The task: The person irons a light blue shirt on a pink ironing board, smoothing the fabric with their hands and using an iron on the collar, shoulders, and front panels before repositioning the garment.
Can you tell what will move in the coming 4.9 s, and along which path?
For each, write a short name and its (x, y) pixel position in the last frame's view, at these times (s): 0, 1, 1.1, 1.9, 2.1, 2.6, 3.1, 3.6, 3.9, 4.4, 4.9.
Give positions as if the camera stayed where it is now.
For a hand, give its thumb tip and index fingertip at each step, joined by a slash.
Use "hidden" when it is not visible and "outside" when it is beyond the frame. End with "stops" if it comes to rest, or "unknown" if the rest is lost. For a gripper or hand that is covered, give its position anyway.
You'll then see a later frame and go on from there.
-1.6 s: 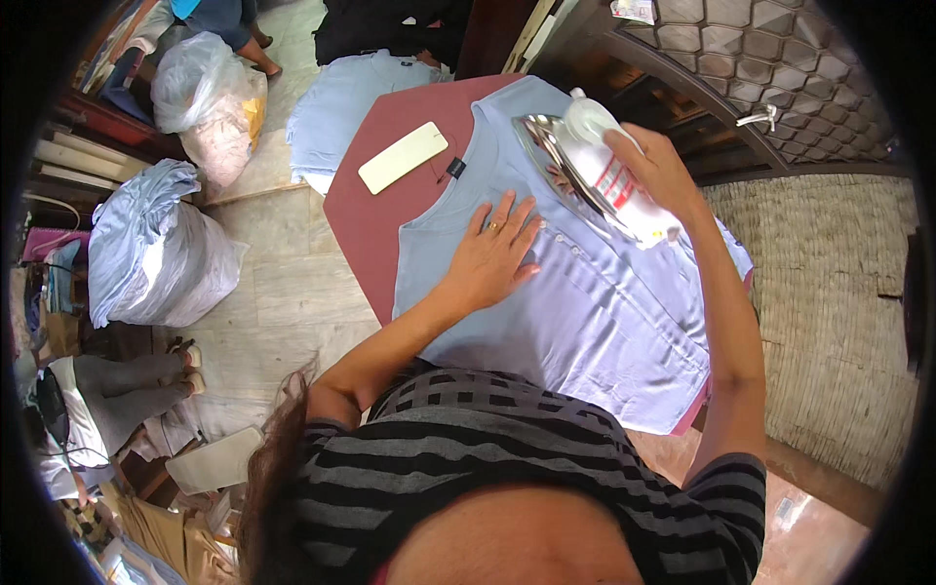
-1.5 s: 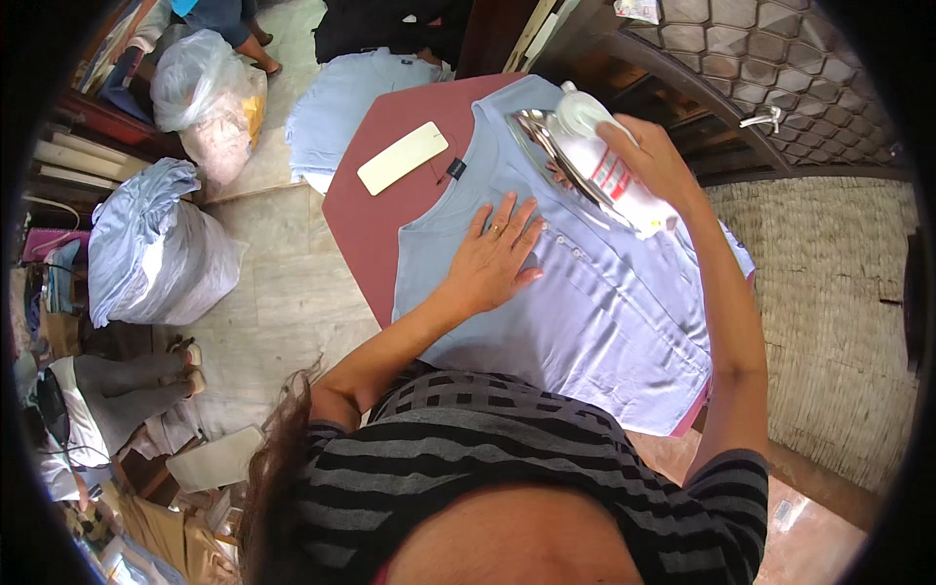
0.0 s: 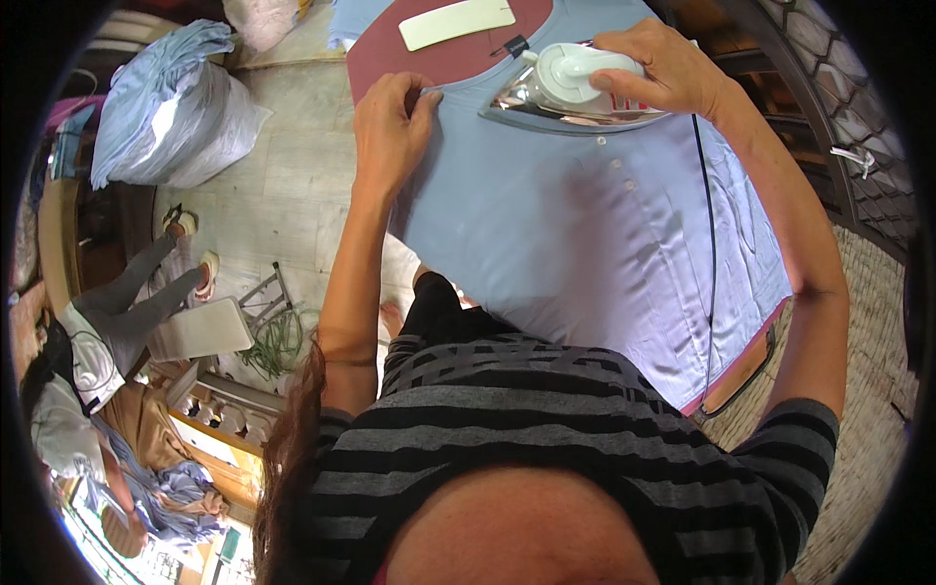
white clothes iron: (585, 88) (785, 263) (800, 359) (750, 428) (747, 398) (730, 382) (737, 395) stops
light blue buttoned shirt: (585, 219) (585, 199) (585, 199) (585, 199) (585, 199) (585, 199) (581, 200) (584, 202) (587, 208) (602, 354) (537, 456)
left hand: (439, 94)/(427, 90) (551, 193)/(558, 179) (591, 212)/(606, 196) (603, 286)/(624, 271) (581, 294)/(598, 279) (503, 326)/(482, 310) (509, 323)/(496, 331) (514, 348)/(518, 341) (494, 358)/(504, 340) (365, 338)/(390, 286) (613, 409)/(632, 406)
right hand: (596, 77)/(603, 66) (809, 229)/(794, 228) (840, 347)/(825, 343) (782, 421)/(766, 426) (778, 393)/(763, 394) (757, 380)/(751, 374) (757, 268)/(782, 261) (740, 153)/(748, 149) (767, 176)/(767, 176) (702, 530)/(709, 522) (565, 566)/(572, 564)

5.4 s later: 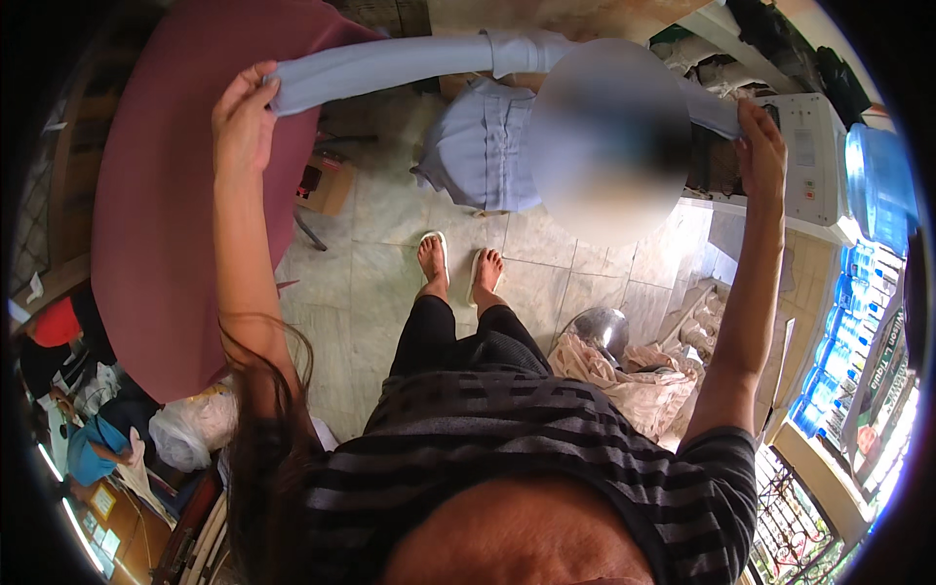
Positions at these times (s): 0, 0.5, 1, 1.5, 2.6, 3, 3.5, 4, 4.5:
light blue buttoned shirt: (468, 58) (503, 162) (506, 148) (493, 152) (311, 245) (311, 245) hidden hidden hidden
left hand: (273, 84)/(275, 69) (388, 206)/(388, 200) (449, 213)/(441, 184) (517, 239)/(527, 207) (338, 322)/(327, 316) (258, 368)/(262, 367) (198, 367)/(191, 365) (192, 366)/(191, 364) (133, 368)/(131, 369)
right hand: (739, 108)/(736, 99) (612, 214)/(611, 209) (582, 174)/(586, 154) (512, 102)/(509, 98) (280, 312)/(272, 314) (164, 243)/(157, 240) (117, 315)/(110, 316) (107, 345)/(103, 347) (130, 360)/(121, 353)

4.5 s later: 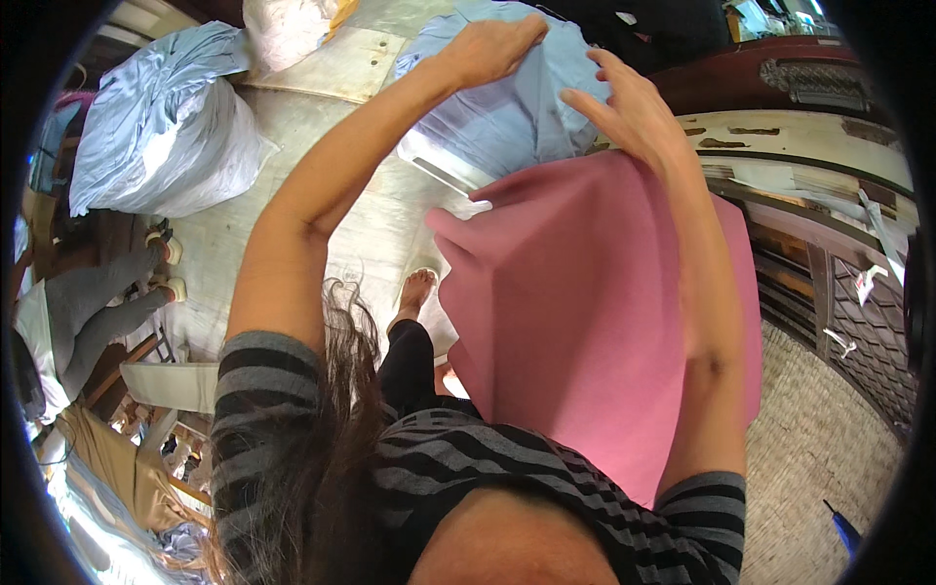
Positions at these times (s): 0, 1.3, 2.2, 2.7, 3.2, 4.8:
light blue buttoned shirt: (512, 102) (690, 455) (675, 363) (680, 361) (683, 349) hidden
left hand: (533, 37)/(534, 24) (746, 351)/(757, 316) (595, 394)/(600, 388) (595, 407)/(600, 392) (611, 367)/(609, 356) unknown
right hand: (577, 93)/(594, 60) (804, 433)/(806, 432) (665, 425)/(675, 420) (656, 426)/(672, 421) (666, 428)/(679, 421) unknown

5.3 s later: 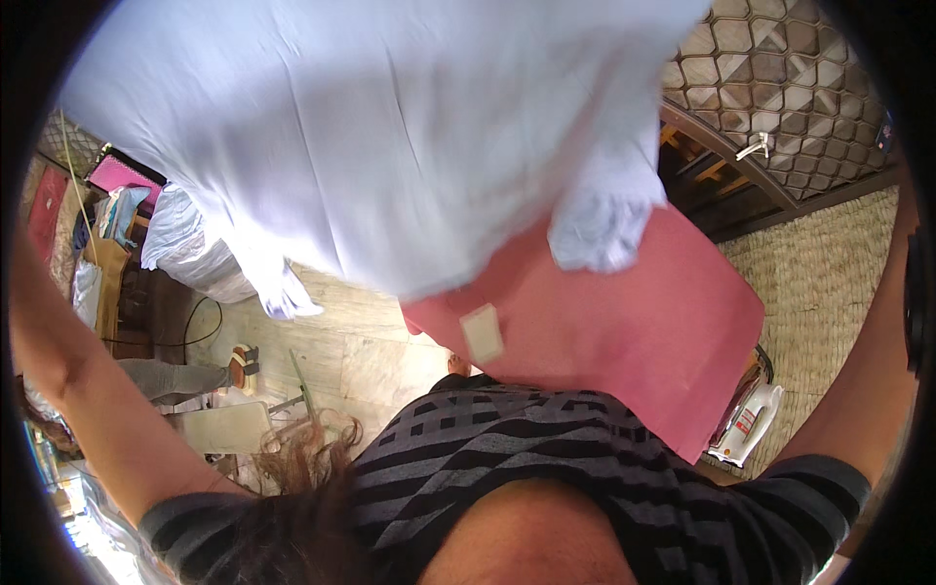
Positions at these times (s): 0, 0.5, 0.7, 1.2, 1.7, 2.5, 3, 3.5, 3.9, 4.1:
light blue buttoned shirt: (395, 132) (295, 115) (566, 254) (550, 282) (557, 286) (557, 286) (561, 282) (563, 287) (609, 312) (614, 316)
right hand: (824, 103)/(823, 68) (834, 115)/(821, 94) (780, 203)/(773, 188) (739, 238)/(740, 237) (727, 303)/(740, 293) (696, 354)/(717, 339) (692, 363)/(715, 346) (686, 361)/(710, 347) (676, 364)/(701, 353) (654, 398)/(673, 383)

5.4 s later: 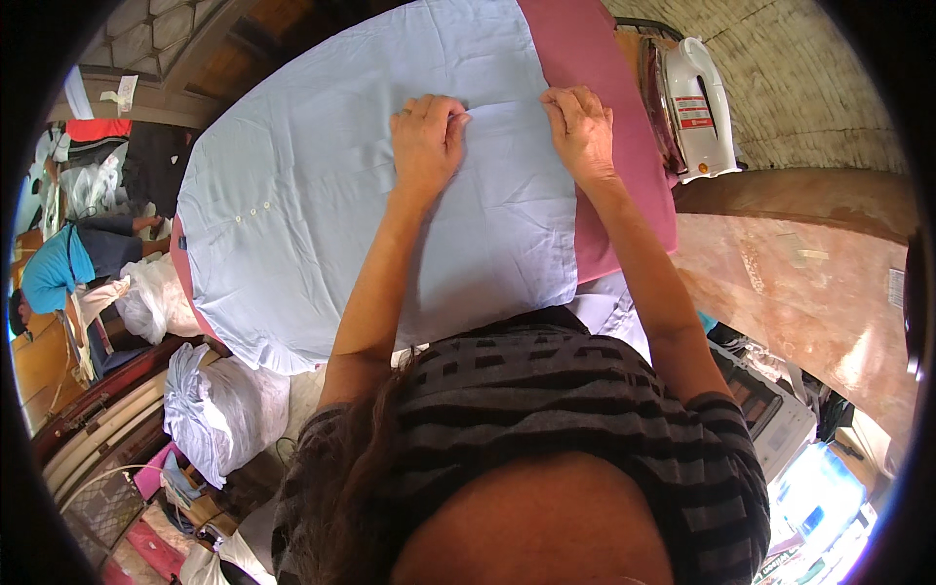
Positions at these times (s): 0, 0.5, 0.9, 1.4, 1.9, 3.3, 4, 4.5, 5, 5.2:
white clothes iron: (693, 111) (693, 111) (693, 111) (701, 122) (579, 168) (531, 143) (496, 136) (507, 133) (497, 134) (469, 141)
light blue buttoned shirt: (380, 190) (377, 194) (369, 198) (369, 198) (369, 198) (369, 198) (371, 215) (359, 209) stops
left hand: (467, 116)/(460, 109) (489, 150)/(475, 110) (480, 152)/(463, 109) (488, 150)/(468, 109) (484, 146)/(466, 107) (398, 144)/(395, 120) (385, 131)/(380, 133) (252, 192)/(233, 186) (194, 212)/(196, 221) (200, 213)/(200, 222)
right hand: (548, 106)/(547, 98) (549, 109)/(542, 97) (647, 90)/(656, 67) (707, 82)/(709, 101) (574, 136)/(599, 127) (518, 129)/(535, 110) (492, 127)/(507, 108) (504, 121)/(519, 101) (504, 127)/(517, 105) (481, 134)/(493, 109)

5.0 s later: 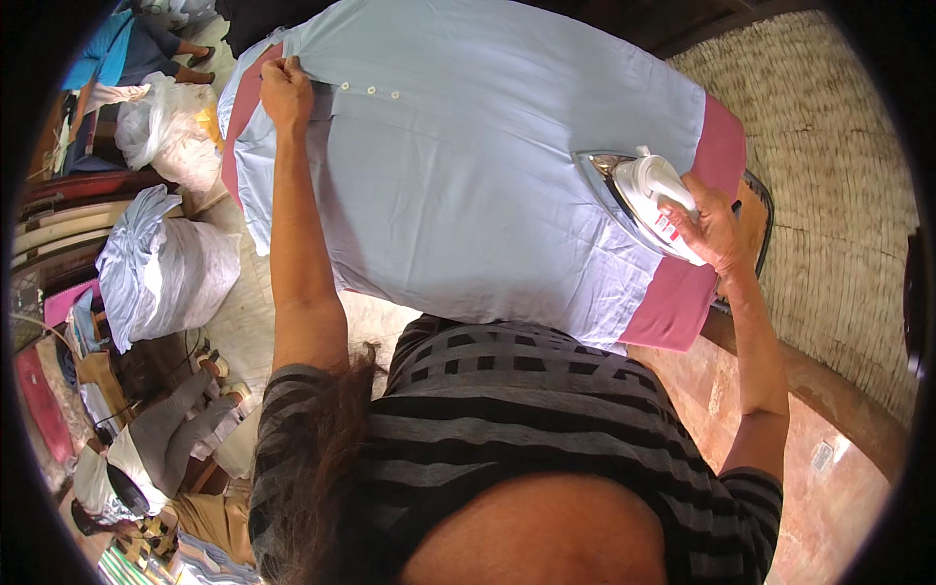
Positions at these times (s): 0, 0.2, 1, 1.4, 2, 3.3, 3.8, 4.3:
white clothes iron: (648, 205) (630, 196) (518, 111) (470, 79) (575, 117) (496, 114) (481, 124) (462, 138)
light blue buttoned shirt: (468, 168) (471, 170) (445, 170) (456, 175) (478, 185) (462, 183) (436, 170) (436, 170)
left hand: (298, 53)/(290, 64) (303, 59)/(294, 67) (306, 58)/(300, 60) (304, 59)/(298, 60) (295, 56)/(288, 57) (306, 56)/(300, 57) (311, 93)/(288, 96) (320, 92)/(300, 106)
right hand: (660, 206)/(675, 197) (647, 201)/(663, 189) (511, 99)/(534, 94) (444, 56)/(470, 51) (554, 102)/(561, 89) (477, 95)/(509, 86) (469, 107)/(503, 101) (457, 131)/(489, 122)

